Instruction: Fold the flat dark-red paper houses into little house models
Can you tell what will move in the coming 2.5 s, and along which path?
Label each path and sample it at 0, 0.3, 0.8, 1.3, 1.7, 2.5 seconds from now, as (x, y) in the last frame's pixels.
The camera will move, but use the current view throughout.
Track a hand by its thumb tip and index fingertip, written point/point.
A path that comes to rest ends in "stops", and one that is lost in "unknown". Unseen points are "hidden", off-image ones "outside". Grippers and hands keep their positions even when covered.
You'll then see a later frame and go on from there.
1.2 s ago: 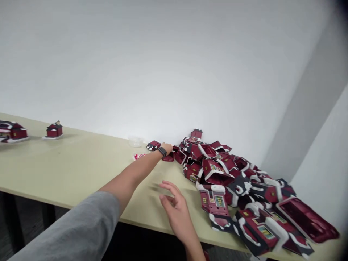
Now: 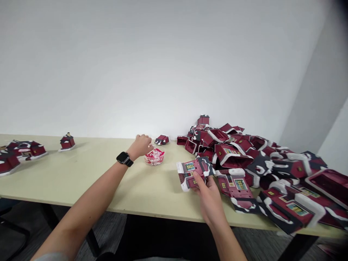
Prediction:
dark-red model house: (194, 174) (189, 176) (186, 179) (185, 180) (184, 182) (182, 184)
red-and-white striped awning piece: hidden hidden (185, 172) (185, 173) (184, 175) (182, 178)
left hand: (153, 148)/(151, 150) (179, 165)/(176, 166) (183, 170)/(186, 172) (182, 171)/(184, 172) (178, 172)/(183, 176) (199, 155)/(185, 162)
right hand: (196, 171)/(198, 165) (189, 173)/(191, 168) (184, 178)/(186, 168) (183, 180)/(185, 169) (183, 182)/(184, 170) (180, 184)/(185, 174)

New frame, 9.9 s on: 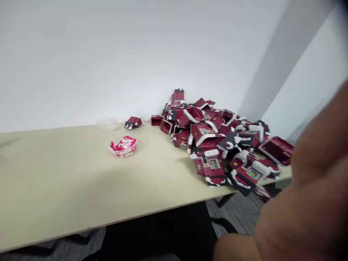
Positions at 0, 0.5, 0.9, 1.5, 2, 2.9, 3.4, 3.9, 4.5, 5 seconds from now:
dark-red model house: (194, 115) (194, 115) (192, 115) (135, 154) (126, 172) (137, 168) stops
red-and-white striped awning piece: hidden hidden hidden outside outside (63, 193) (69, 205) (74, 195) (64, 199) (83, 191)

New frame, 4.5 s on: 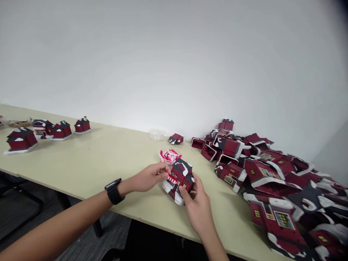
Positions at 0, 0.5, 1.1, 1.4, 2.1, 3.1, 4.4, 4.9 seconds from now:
dark-red model house: (61, 130) (61, 130) (61, 130) (61, 130) (61, 130) (61, 130) hidden (189, 190)
dark-red model house: (179, 181) (182, 178) (182, 181) (181, 181) (180, 181) (176, 190) (99, 123) (99, 123)
red-and-white striped awning piece: (171, 178) (175, 178) (176, 180) (176, 180) (177, 180) hidden (98, 123) (98, 123)
left hand: (169, 174)/(168, 177) (177, 172)/(173, 182) (176, 172)/(178, 182) (177, 174)/(177, 184) (177, 172)/(176, 183) (188, 174)/(184, 172) unknown
right hand: (183, 184)/(190, 173) (185, 183)/(193, 173) (184, 188)/(191, 175) (183, 189)/(191, 175) (182, 189)/(189, 172) (175, 190)/(182, 175) (177, 194)/(176, 175) (175, 194)/(186, 170)

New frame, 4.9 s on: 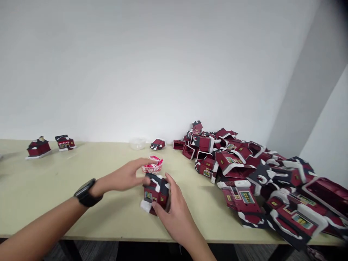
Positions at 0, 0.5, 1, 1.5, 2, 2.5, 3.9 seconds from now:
dark-red model house: (156, 194) (169, 187) (154, 181) (145, 187) (149, 186) (158, 185) (147, 192)
left hand: (152, 174)/(157, 162) (140, 159)/(140, 162) (169, 174)/(169, 174) (168, 177)/(171, 181) (166, 182)/(171, 183) (168, 180)/(173, 179) (168, 181)/(170, 173)
right hand: (158, 201)/(167, 174) (167, 192)/(174, 174) (175, 182)/(182, 174) (172, 185)/(180, 176) (173, 185)/(179, 176) (173, 184)/(179, 176) (169, 187)/(179, 178)

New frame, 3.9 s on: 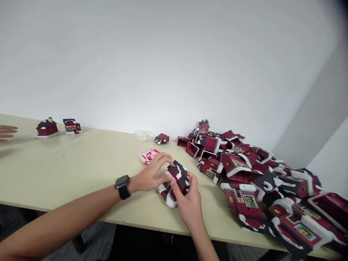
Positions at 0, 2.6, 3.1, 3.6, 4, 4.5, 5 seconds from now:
dark-red model house: (209, 143) (209, 143) (209, 143) (209, 143) (212, 141) (180, 180) (181, 181)

